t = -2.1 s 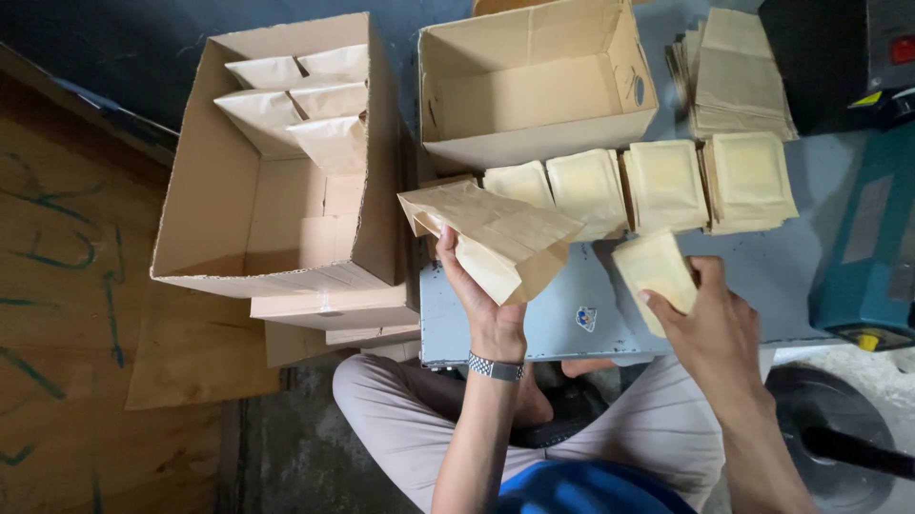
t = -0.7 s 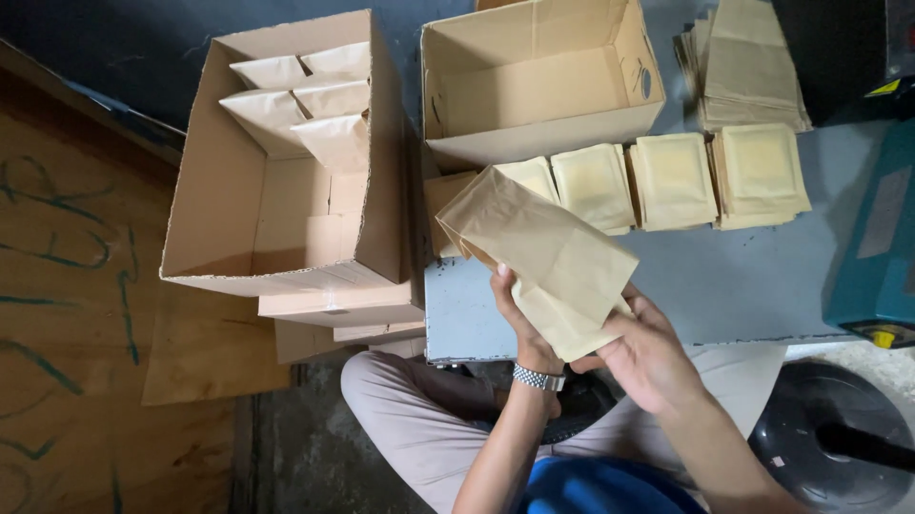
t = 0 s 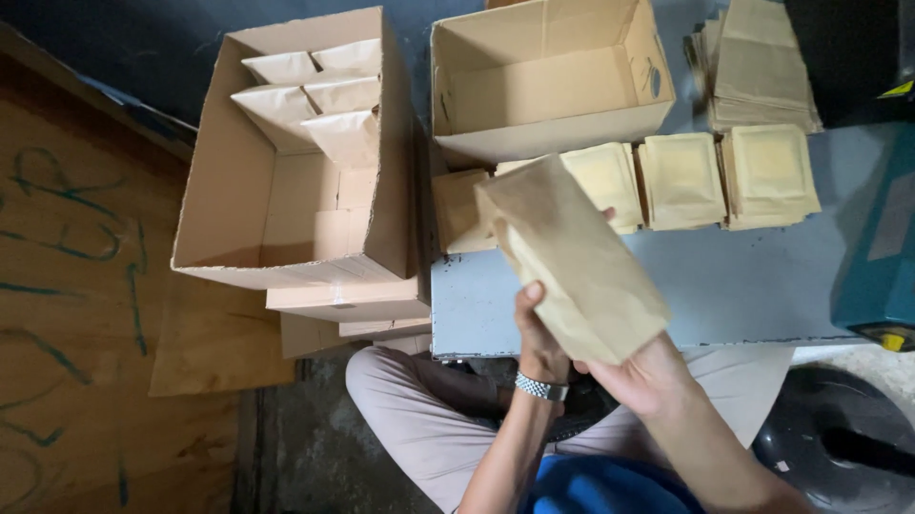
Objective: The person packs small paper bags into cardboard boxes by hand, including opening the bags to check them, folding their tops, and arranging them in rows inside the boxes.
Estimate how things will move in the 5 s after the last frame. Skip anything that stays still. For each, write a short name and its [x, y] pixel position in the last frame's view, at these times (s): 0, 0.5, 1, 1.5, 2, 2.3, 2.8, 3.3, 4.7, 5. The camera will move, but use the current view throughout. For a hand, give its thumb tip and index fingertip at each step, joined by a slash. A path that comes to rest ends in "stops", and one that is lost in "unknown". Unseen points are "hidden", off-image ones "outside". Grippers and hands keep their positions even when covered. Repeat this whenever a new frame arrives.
brown paper bag: [572, 260] [582, 275] [560, 290] [567, 293] [594, 302] [585, 316] [538, 289] [545, 270] stops
left hand: [529, 291]/[556, 266] [494, 258]/[546, 232] [482, 274]/[517, 246] [491, 273]/[531, 249] [546, 317]/[593, 297] [540, 325]/[600, 306] [492, 316]/[563, 339] [517, 318]/[504, 295] [507, 291]/[501, 291] [523, 296]/[488, 269]
right hand: [586, 319]/[577, 303] [553, 356]/[590, 325] [626, 377]/[605, 365] [604, 391]/[584, 347] [623, 378]/[616, 372] [611, 375]/[587, 362] [562, 314]/[562, 308] [584, 230]/[571, 200] [581, 269]/[596, 276] [577, 289]/[599, 242]

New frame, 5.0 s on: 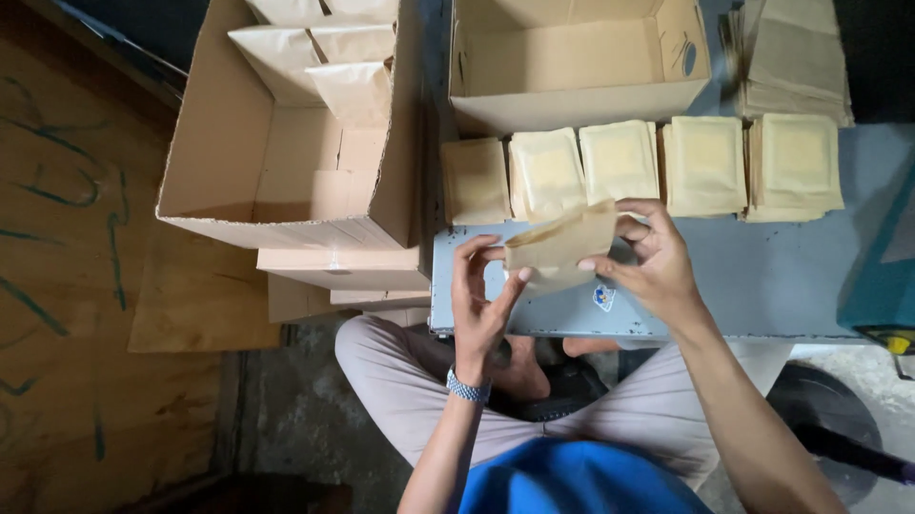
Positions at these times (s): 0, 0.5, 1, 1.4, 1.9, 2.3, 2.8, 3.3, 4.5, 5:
brown paper bag: [562, 250] [563, 282] [553, 262] [565, 275] [578, 277] [561, 289] [533, 283] [274, 106] [323, 147] [311, 148]
left hand: [533, 274]/[498, 244] [521, 272]/[527, 271] [528, 286]/[516, 277] [529, 293]/[502, 268] [540, 269]/[541, 254] [534, 292]/[530, 267] [468, 268]/[461, 255] [139, 111]/[128, 90] [316, 194]/[324, 181] [312, 192]/[318, 188]
right hand: [587, 271]/[614, 223] [595, 261]/[592, 259] [589, 272]/[578, 259] [576, 291]/[573, 256] [598, 255]/[592, 245] [592, 278]/[586, 259] [576, 249]/[580, 230] [256, 63]/[256, 45] [301, 133]/[308, 120] [281, 130]/[289, 114]

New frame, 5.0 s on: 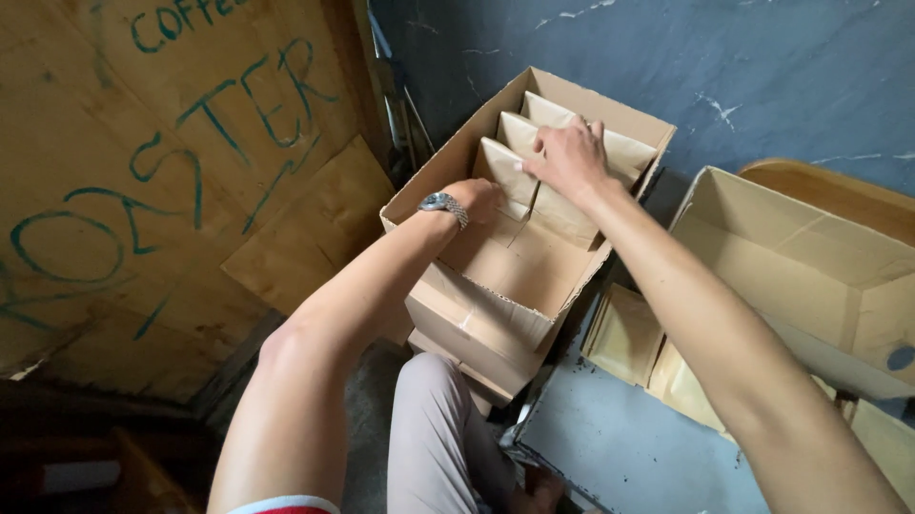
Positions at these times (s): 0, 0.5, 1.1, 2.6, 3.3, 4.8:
brown paper bag: [506, 177] [524, 142] stops
brown paper bag: hidden hidden outside [723, 467] [720, 481] [720, 481]
stack of cream sachets: [625, 336] [625, 336] [625, 336] [625, 336] [647, 317] [718, 421]
left hand: [488, 214]/[492, 212] [565, 204]/[594, 172] [677, 435]/[687, 418] [688, 449]/[692, 413] [668, 416]/[667, 383] [702, 461]/[677, 378]
right hand: [523, 163]/[537, 154] [756, 153]/[759, 143] outside outside [672, 312]/[667, 277] [741, 446]/[772, 418]

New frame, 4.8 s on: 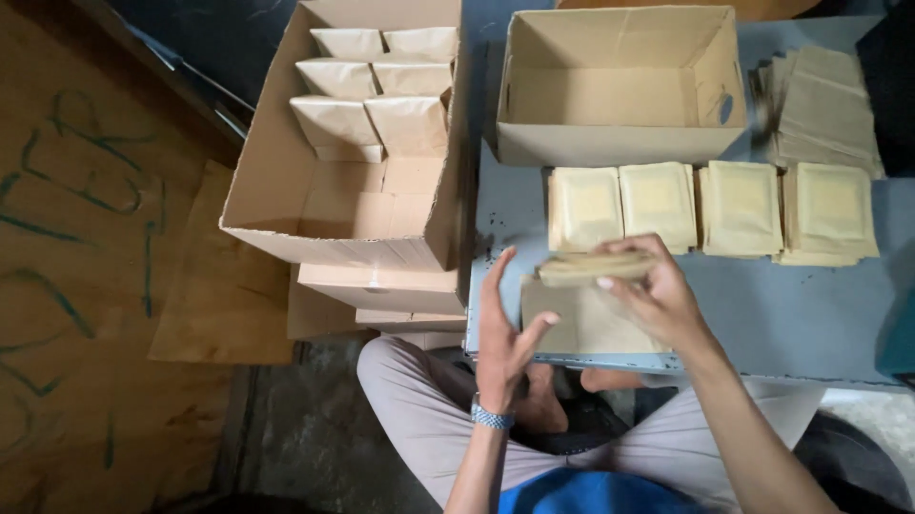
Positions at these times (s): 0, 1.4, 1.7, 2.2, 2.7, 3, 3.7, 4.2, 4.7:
brown paper bag: [589, 318] [589, 318] [589, 318] [589, 318] [589, 318] [589, 318] [589, 318] [606, 330] [638, 300]
stack of cream sachets: [595, 267] [588, 275] [609, 263] [623, 251] [620, 254] [626, 255] [658, 263] [776, 321] [783, 313]
left hand: [554, 309]/[514, 254] [541, 230]/[574, 235] [565, 206]/[587, 215] [588, 194]/[588, 210] [584, 199]/[590, 210] [588, 194]/[587, 209] [624, 243]/[611, 235] [627, 368]/[648, 330] [613, 302]/[535, 276]
right hand: [594, 279]/[609, 242] [608, 327]/[603, 285] [629, 293]/[621, 269] [635, 279]/[632, 263] [629, 277]/[626, 261] [628, 278]/[628, 260] [667, 277]/[664, 268] [786, 335]/[814, 308] [676, 328]/[682, 301]

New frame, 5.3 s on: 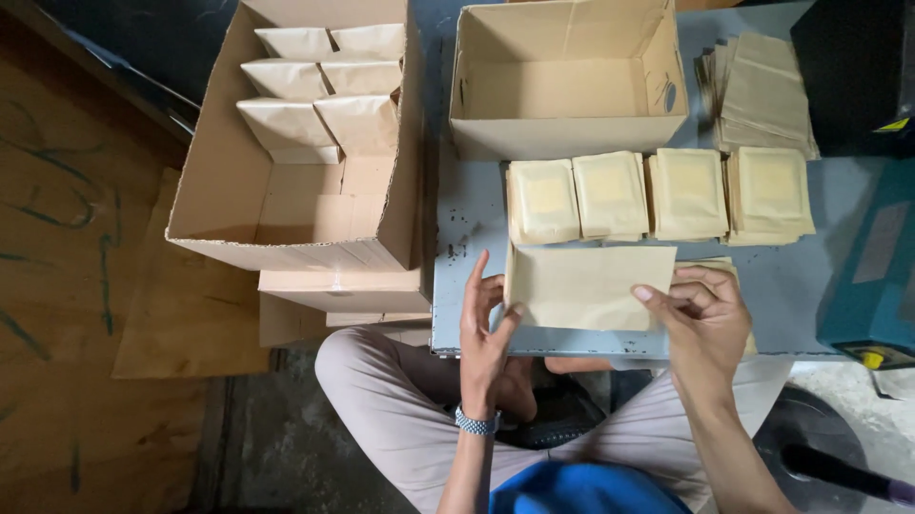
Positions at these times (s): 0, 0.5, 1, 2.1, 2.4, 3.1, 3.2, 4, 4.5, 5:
brown paper bag: [590, 287] [594, 276] [584, 279] [584, 275] [554, 288] [559, 284] [546, 276] [543, 233] [529, 231] [524, 238]
stack of cream sachets: [715, 286] [715, 286] [715, 286] [715, 286] [715, 286] [715, 286] [715, 286] [696, 300] [656, 286] [664, 287]
left hand: [524, 307]/[485, 256] [539, 312]/[497, 250] [531, 299]/[496, 243] [538, 299]/[518, 255] [501, 288]/[527, 275] [534, 279]/[537, 258] [525, 272]/[533, 258] [501, 223]/[520, 204] [488, 212]/[509, 202] [507, 252]/[521, 232]
right hand: [640, 292]/[677, 274] [637, 290]/[645, 278] [640, 304]/[645, 310] [583, 336]/[579, 310] [554, 362]/[548, 331] [551, 365]/[556, 346] [550, 374]/[558, 339] [680, 313]/[735, 292] [671, 313]/[684, 276] [675, 316]/[698, 250]

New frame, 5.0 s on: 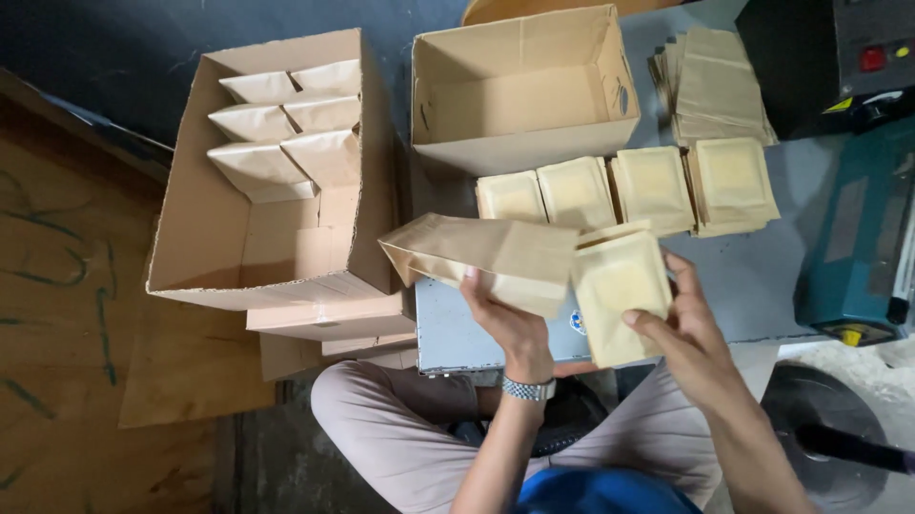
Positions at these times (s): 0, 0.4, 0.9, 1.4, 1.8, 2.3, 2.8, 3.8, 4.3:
brown paper bag: [483, 260] [530, 283] [536, 284] [599, 280] [537, 325] [548, 338] [538, 339] [515, 317] [525, 319]
stack of cream sachets: [623, 294] [597, 350] [616, 347] hidden hidden hidden hidden hidden hidden
left hand: [468, 276]/[483, 253] [492, 298]/[514, 279] [509, 323]/[517, 306] [474, 299]/[494, 258] [456, 304]/[515, 283] [473, 322]/[529, 301] [500, 338]/[548, 321] [475, 333]/[535, 308] [472, 327]/[525, 305]
right hand: [636, 322]/[652, 254] [614, 345]/[598, 290] [623, 325]/[601, 309] [571, 346]/[552, 332] [595, 405]/[578, 388] [580, 392]/[551, 376] [548, 380]/[518, 368] [526, 353]/[525, 358] [555, 365]/[542, 361]

